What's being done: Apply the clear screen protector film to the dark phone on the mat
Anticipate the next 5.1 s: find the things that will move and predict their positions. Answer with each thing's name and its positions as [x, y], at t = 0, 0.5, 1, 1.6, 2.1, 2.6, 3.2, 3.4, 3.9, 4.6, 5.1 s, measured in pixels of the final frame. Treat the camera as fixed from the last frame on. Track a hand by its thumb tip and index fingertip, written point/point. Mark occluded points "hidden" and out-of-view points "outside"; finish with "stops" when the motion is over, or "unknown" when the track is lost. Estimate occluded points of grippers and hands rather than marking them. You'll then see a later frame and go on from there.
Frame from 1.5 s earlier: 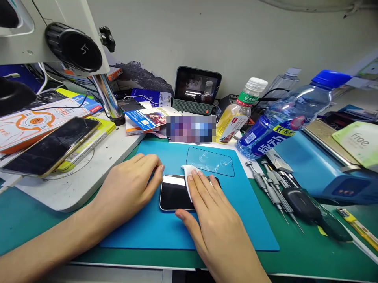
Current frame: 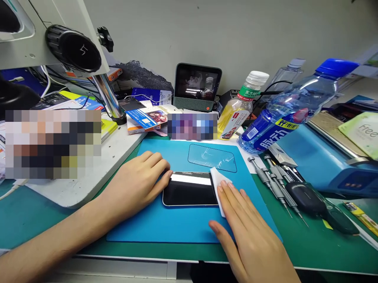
white cleaning wipe: [219, 186] [219, 189] [215, 191] [212, 192] [214, 190] [216, 190] [219, 192] [211, 176] [211, 185] [204, 174] [199, 178]
right hand: [214, 220]/[218, 183] [214, 227]/[216, 189] [209, 233]/[212, 192] [204, 232]/[208, 192] [206, 229]/[211, 192] [210, 232]/[214, 194] [212, 232]/[217, 193] [205, 205]/[209, 175] [206, 216]/[208, 184] [194, 207]/[202, 176] [188, 216]/[198, 180]

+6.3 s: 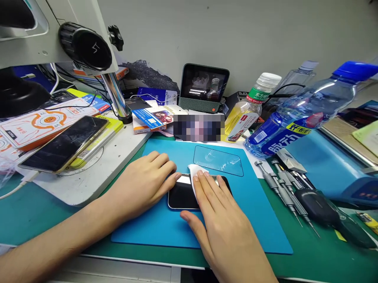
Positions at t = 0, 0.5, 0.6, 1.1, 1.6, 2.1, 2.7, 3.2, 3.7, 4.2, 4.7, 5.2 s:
white cleaning wipe: [194, 175] [188, 174] [187, 174] [181, 172] [176, 172] [171, 174] [169, 173] [174, 175] [181, 183] [187, 186] [192, 190] [201, 193]
left hand: [178, 172]/[172, 176] [178, 171]/[171, 177] [177, 170]/[172, 177] [172, 167]/[167, 179] [167, 163]/[165, 177] [163, 158]/[159, 178] [164, 158]/[158, 178] [165, 158]/[159, 177] [166, 161]/[159, 180] [168, 163]/[159, 181] stops
right hand: [185, 211]/[193, 177] [176, 215]/[187, 179] [174, 220]/[186, 181] [166, 216]/[180, 179] [156, 217]/[173, 178] [149, 218]/[168, 180] [141, 217]/[164, 180] [158, 220]/[173, 183] [163, 231]/[178, 190] [168, 237]/[184, 193] [173, 250]/[189, 198] [183, 249]/[196, 201]

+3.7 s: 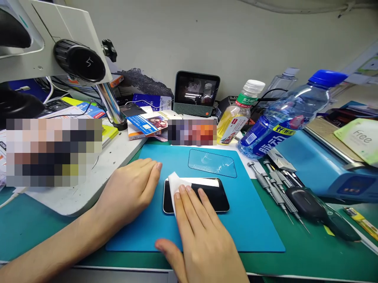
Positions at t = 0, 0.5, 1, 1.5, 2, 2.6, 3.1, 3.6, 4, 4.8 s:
white cleaning wipe: [175, 186] [181, 190] [186, 193] [195, 196] [203, 198] [210, 196] [219, 197] [218, 196] [212, 180] [217, 196]
left hand: [160, 165]/[153, 185] [162, 167]/[154, 186] [162, 169]/[154, 186] [163, 169]/[154, 186] [166, 170]/[157, 185] [171, 175]/[166, 184] stops
right hand: [157, 236]/[173, 194] [163, 242]/[178, 197] [168, 254]/[183, 201] [178, 253]/[191, 203] [189, 255]/[200, 205] [203, 241]/[207, 199] [214, 241]/[218, 202] [212, 240]/[218, 199] [204, 214]/[210, 180] [208, 242]/[214, 201]

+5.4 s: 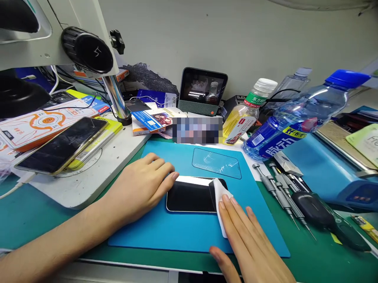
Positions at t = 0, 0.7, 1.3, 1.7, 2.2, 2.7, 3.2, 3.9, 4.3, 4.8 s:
white cleaning wipe: [220, 197] [207, 188] [198, 179] [201, 193] [196, 195] [190, 195] [183, 189] [171, 189] [169, 193] [168, 196]
left hand: [176, 172]/[169, 180] [176, 172]/[170, 179] [176, 172]/[170, 179] [176, 172]/[170, 178] [177, 172]/[169, 179] [174, 171]/[168, 180] [171, 166]/[166, 179] [166, 162]/[160, 183] [165, 161]/[170, 162] [167, 163]/[169, 164]
right hand: [210, 243]/[217, 202] [197, 231]/[205, 190] [187, 224]/[197, 185] [187, 245]/[196, 199] [182, 250]/[192, 201] [173, 250]/[185, 201] [171, 234]/[178, 196] [156, 238]/[167, 197] [160, 234]/[165, 202] [180, 226]/[167, 207]

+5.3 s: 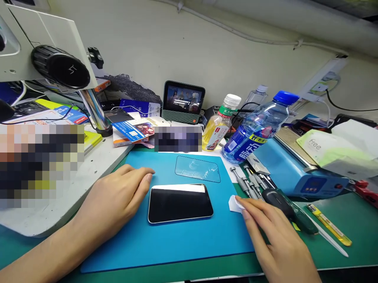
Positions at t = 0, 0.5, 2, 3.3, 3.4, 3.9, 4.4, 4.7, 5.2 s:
white cleaning wipe: [235, 204] [237, 186] stops
clear screen protector with black border: [198, 169] [198, 169] [176, 181] [187, 184] [182, 192] [186, 195] [189, 198] [188, 200] [187, 200]
left hand: [150, 176]/[153, 177] [150, 175]/[153, 177] [148, 162]/[148, 163] [154, 188]/[170, 172] [158, 212]/[173, 170] [159, 227]/[175, 170] [162, 224]/[166, 179] [161, 225]/[164, 187] [160, 226]/[162, 188]
right hand: [246, 216]/[236, 199] [214, 180]/[214, 160] [208, 202]/[214, 146] [242, 220]/[212, 143] [243, 217]/[208, 147] [208, 217]/[200, 162] [207, 210]/[191, 176] [205, 211]/[188, 178] [203, 212]/[185, 179]

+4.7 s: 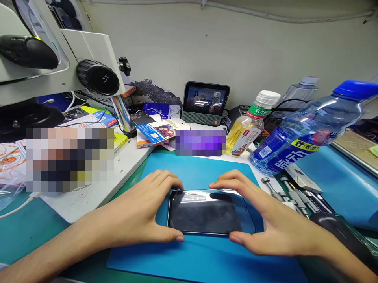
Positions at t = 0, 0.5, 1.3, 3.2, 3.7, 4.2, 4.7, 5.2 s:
clear screen protector with black border: [210, 212] [208, 212] [205, 213] [205, 211] [202, 206] [203, 208] [205, 211] [206, 212]
left hand: [180, 237]/[183, 194] [178, 238]/[181, 195] [180, 243]/[181, 195] [157, 214]/[171, 206] [157, 213]/[172, 207] [157, 215]/[173, 207] stops
right hand: [231, 230]/[210, 189] [228, 230]/[206, 189] [224, 232]/[203, 192] [225, 229]/[205, 189] unknown

